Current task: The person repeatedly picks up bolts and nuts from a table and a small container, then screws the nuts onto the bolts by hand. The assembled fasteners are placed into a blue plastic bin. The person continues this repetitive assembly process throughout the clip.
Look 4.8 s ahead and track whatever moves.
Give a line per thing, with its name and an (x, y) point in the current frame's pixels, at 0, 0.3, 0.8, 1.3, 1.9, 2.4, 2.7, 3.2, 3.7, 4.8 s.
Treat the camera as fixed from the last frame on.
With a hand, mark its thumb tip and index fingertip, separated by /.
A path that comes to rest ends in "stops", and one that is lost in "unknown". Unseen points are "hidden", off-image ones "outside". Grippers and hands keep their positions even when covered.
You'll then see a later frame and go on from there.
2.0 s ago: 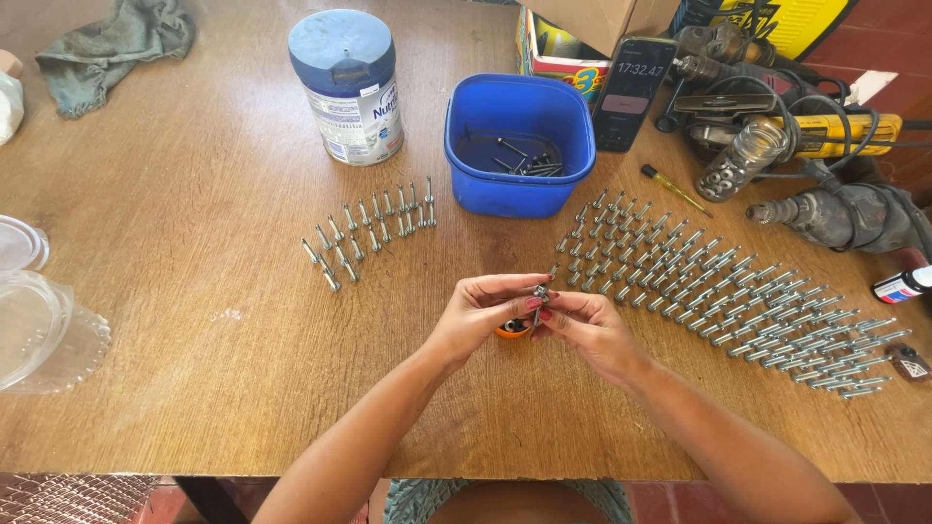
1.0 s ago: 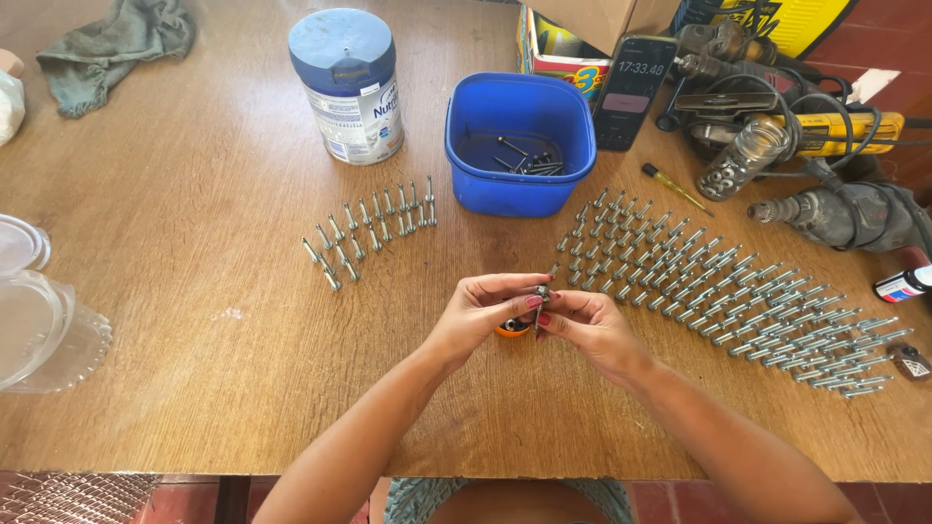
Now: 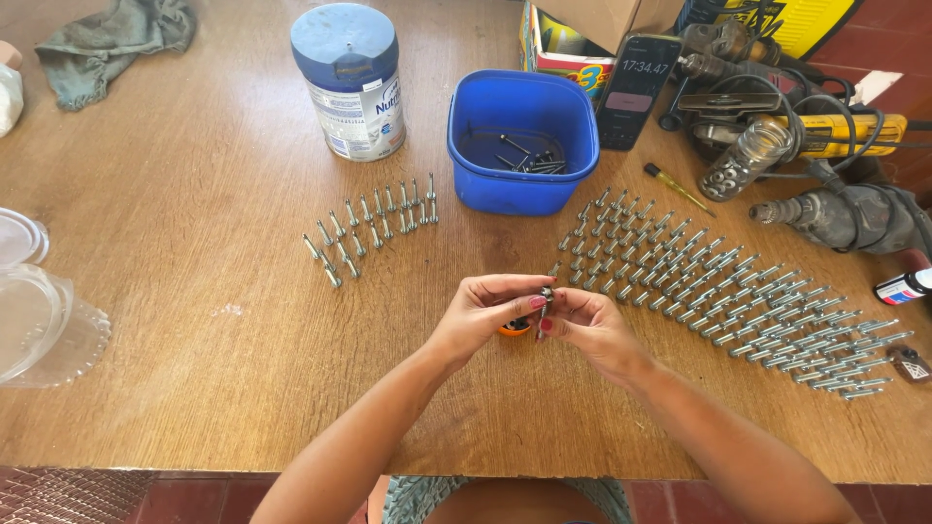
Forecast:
silver bolt with fitted washer nut: (543, 309) (543, 306) (539, 301) (542, 303) (545, 304) (538, 300) (542, 303) (537, 300) (552, 285) hidden
left hand: (542, 303)/(545, 277) (543, 303)/(546, 278) (542, 297)/(545, 269) (543, 300)/(545, 272) (547, 302)/(549, 272) (541, 294)/(546, 261) (542, 297)/(547, 263) (541, 294)/(544, 260) (505, 297)/(511, 289) (503, 310)/(498, 307)
right hand: (540, 323)/(536, 310) (537, 319)/(533, 313) (544, 306)/(525, 301) (538, 318)/(533, 310) (535, 325)/(533, 310) (541, 315)/(527, 309) (536, 323)/(532, 312) (538, 317)/(527, 308) (552, 300)/(536, 297) (528, 147)/(516, 145)

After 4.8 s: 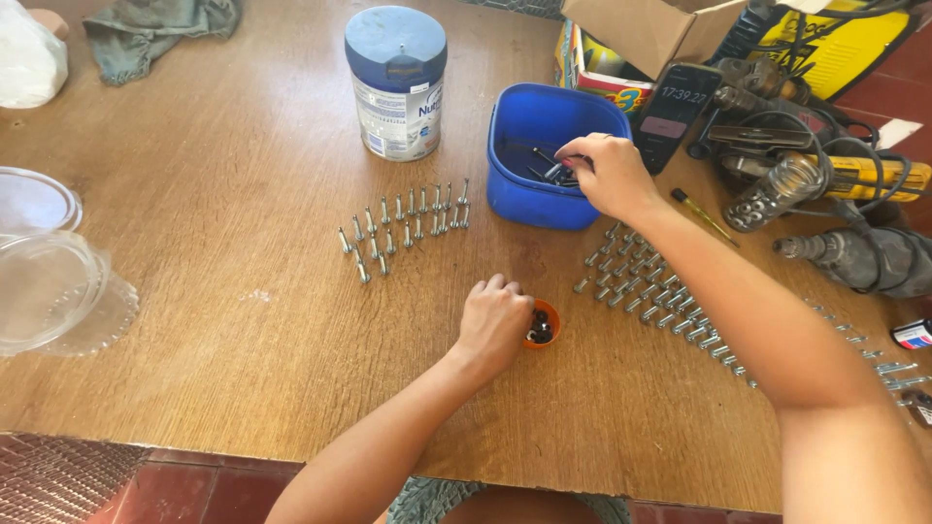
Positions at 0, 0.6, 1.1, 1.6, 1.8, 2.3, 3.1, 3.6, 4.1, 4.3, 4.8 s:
silver hex-head bolt: (466, 215) (466, 215) (465, 213) (505, 210) (557, 230) (583, 270) (571, 279) (573, 287) (562, 276) stops
black and silver washer nut: hidden hidden hidden hidden (555, 308) (547, 274) (555, 280) (549, 282) (541, 270) stops
left hand: (526, 317)/(522, 314) (520, 311)/(524, 314) (537, 313)/(527, 311) (549, 311)/(536, 302) (554, 309)/(548, 298) (546, 280)/(545, 262) (555, 291)/(551, 271) (548, 292)/(546, 273) (544, 283)/(541, 259) (548, 290)/(546, 268) (547, 288)/(543, 266)
right hand: (569, 158)/(557, 155) (476, 200)/(472, 192) (468, 224)/(469, 208) (507, 216)/(509, 202) (555, 233)/(569, 214) (578, 283)/(585, 261) (589, 283)/(574, 279) (581, 288)/(583, 272) (582, 286)/(580, 270) (586, 281)/(577, 290) (576, 287)/(576, 264)

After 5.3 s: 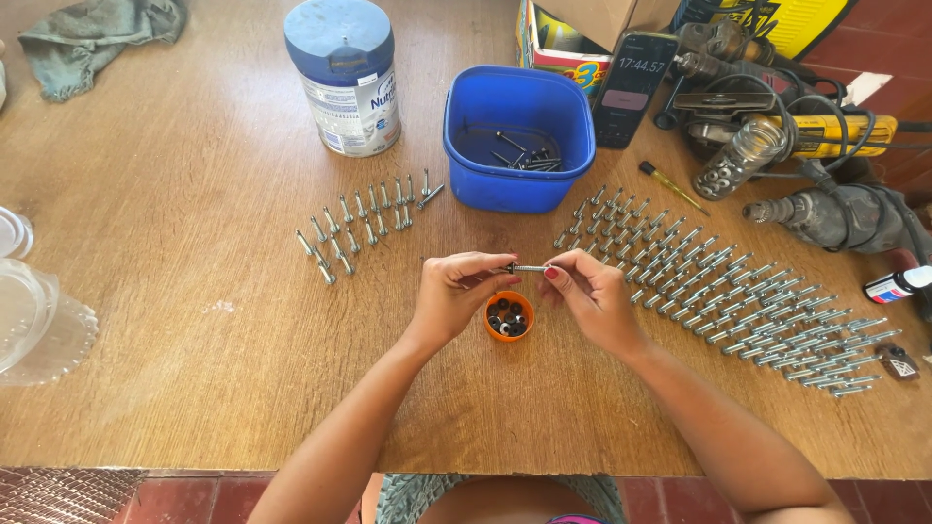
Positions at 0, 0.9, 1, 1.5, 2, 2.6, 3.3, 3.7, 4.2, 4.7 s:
left hand: (517, 279)/(516, 258) (516, 279)/(515, 256) (515, 278)/(512, 255) (522, 288)/(523, 265) (517, 279)/(514, 254) (522, 287)/(521, 261) (518, 282)/(515, 258) (527, 295)/(526, 268) (518, 285)/(514, 262) (528, 294)/(527, 270)
right hand: (547, 267)/(538, 269) (549, 270)/(550, 255) (546, 269)/(546, 257) (554, 260)/(549, 293) (544, 273)/(547, 257) (551, 267)/(548, 300) (546, 274)/(546, 262) (554, 268)/(554, 304) (548, 270)/(547, 258) (557, 266)/(563, 313)

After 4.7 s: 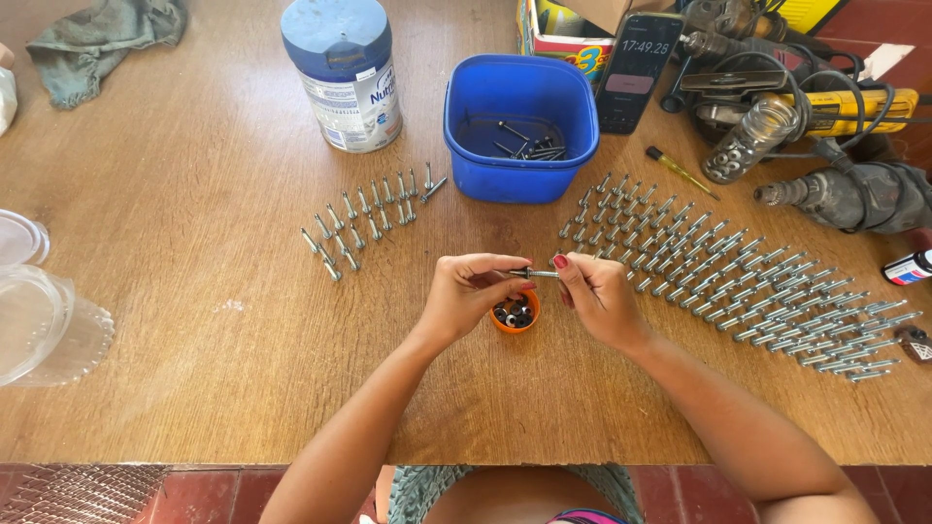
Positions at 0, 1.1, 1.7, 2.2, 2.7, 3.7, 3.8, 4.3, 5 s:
right hand: (560, 257)/(567, 305) (555, 263)/(552, 298) (545, 268)/(544, 255) (555, 255)/(547, 288) (545, 266)/(543, 255) (548, 268)/(541, 265) (550, 266)/(543, 284) (545, 272)/(547, 247) (549, 264)/(543, 299)

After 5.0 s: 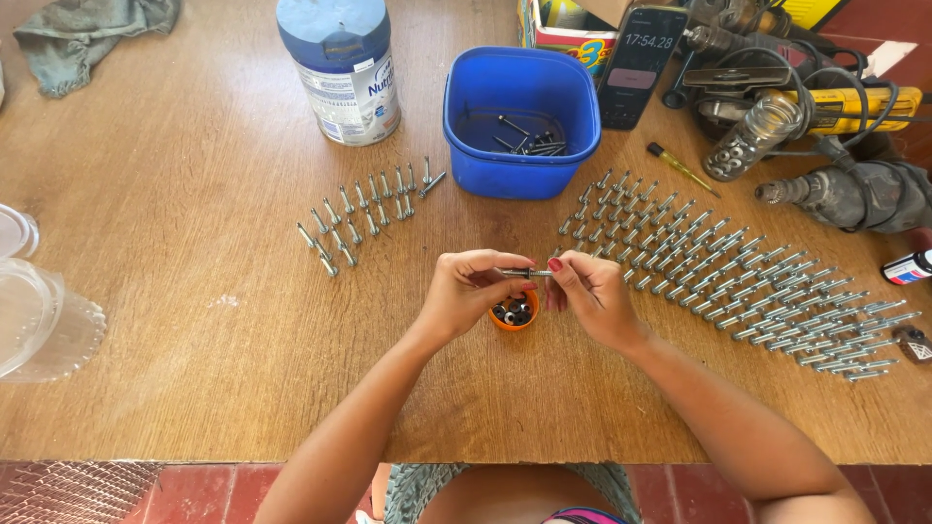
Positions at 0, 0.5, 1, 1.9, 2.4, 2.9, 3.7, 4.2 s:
right hand: (551, 260)/(544, 295) (543, 269)/(545, 253) (555, 258)/(553, 305) (551, 264)/(548, 296) (548, 269)/(547, 258) (556, 258)/(556, 307) (550, 266)/(553, 298) (542, 272)/(541, 259)

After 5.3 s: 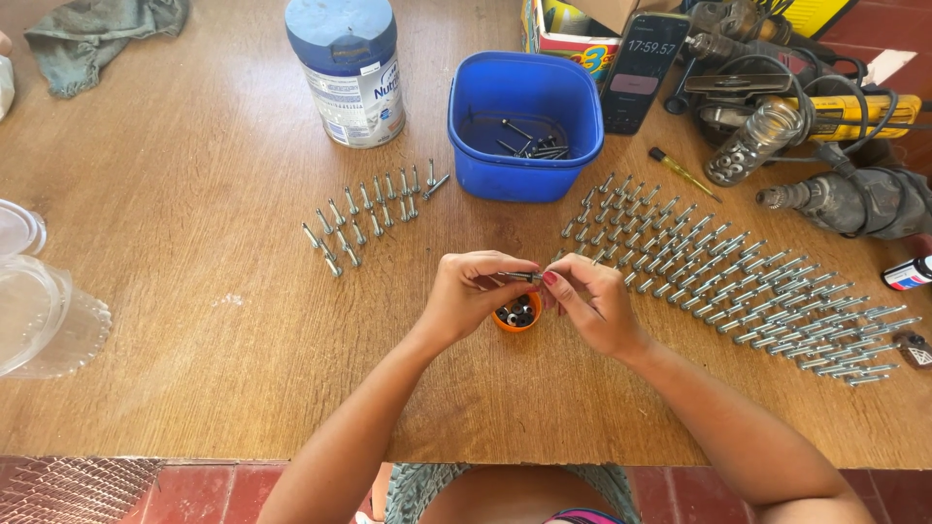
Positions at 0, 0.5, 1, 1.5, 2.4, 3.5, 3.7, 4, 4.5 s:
silver hex-head bolt: (524, 277) (524, 272) (525, 282) (533, 277) stops
right hand: (546, 272)/(540, 289) (545, 276)/(544, 268) (550, 273)/(547, 282) (567, 264)/(551, 274) (533, 299)/(534, 291) (526, 301)/(528, 288) (538, 291)/(520, 288) stops

